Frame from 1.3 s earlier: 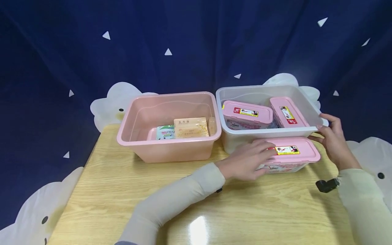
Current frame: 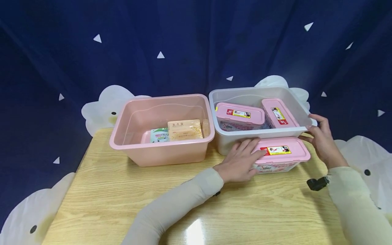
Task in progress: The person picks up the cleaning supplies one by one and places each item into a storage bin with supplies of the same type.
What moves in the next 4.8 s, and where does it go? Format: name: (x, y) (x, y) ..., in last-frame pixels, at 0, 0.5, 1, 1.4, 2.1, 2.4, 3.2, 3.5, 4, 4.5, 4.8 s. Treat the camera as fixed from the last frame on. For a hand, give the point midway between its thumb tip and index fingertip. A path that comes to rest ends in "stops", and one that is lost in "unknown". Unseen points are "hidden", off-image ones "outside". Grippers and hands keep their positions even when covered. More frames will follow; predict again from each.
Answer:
pink-lidded laundry pod box: (275, 155) (276, 156) (276, 157) (277, 158) (276, 159) (276, 159) (271, 164) (270, 165) (270, 166) (268, 161) (264, 157)
left hand: (263, 161) (264, 164) (263, 164) (264, 158) (266, 160) (266, 159) (258, 162) (257, 163) (255, 163) (251, 157) (246, 152)

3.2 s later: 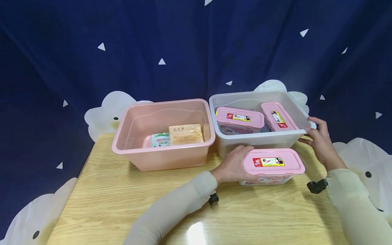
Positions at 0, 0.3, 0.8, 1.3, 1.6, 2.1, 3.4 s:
pink-lidded laundry pod box: (271, 167) (270, 167) (270, 168) (268, 163) (264, 158) (257, 136) hidden
left hand: (258, 164) (257, 165) (255, 166) (251, 159) (246, 154) (238, 132) unknown

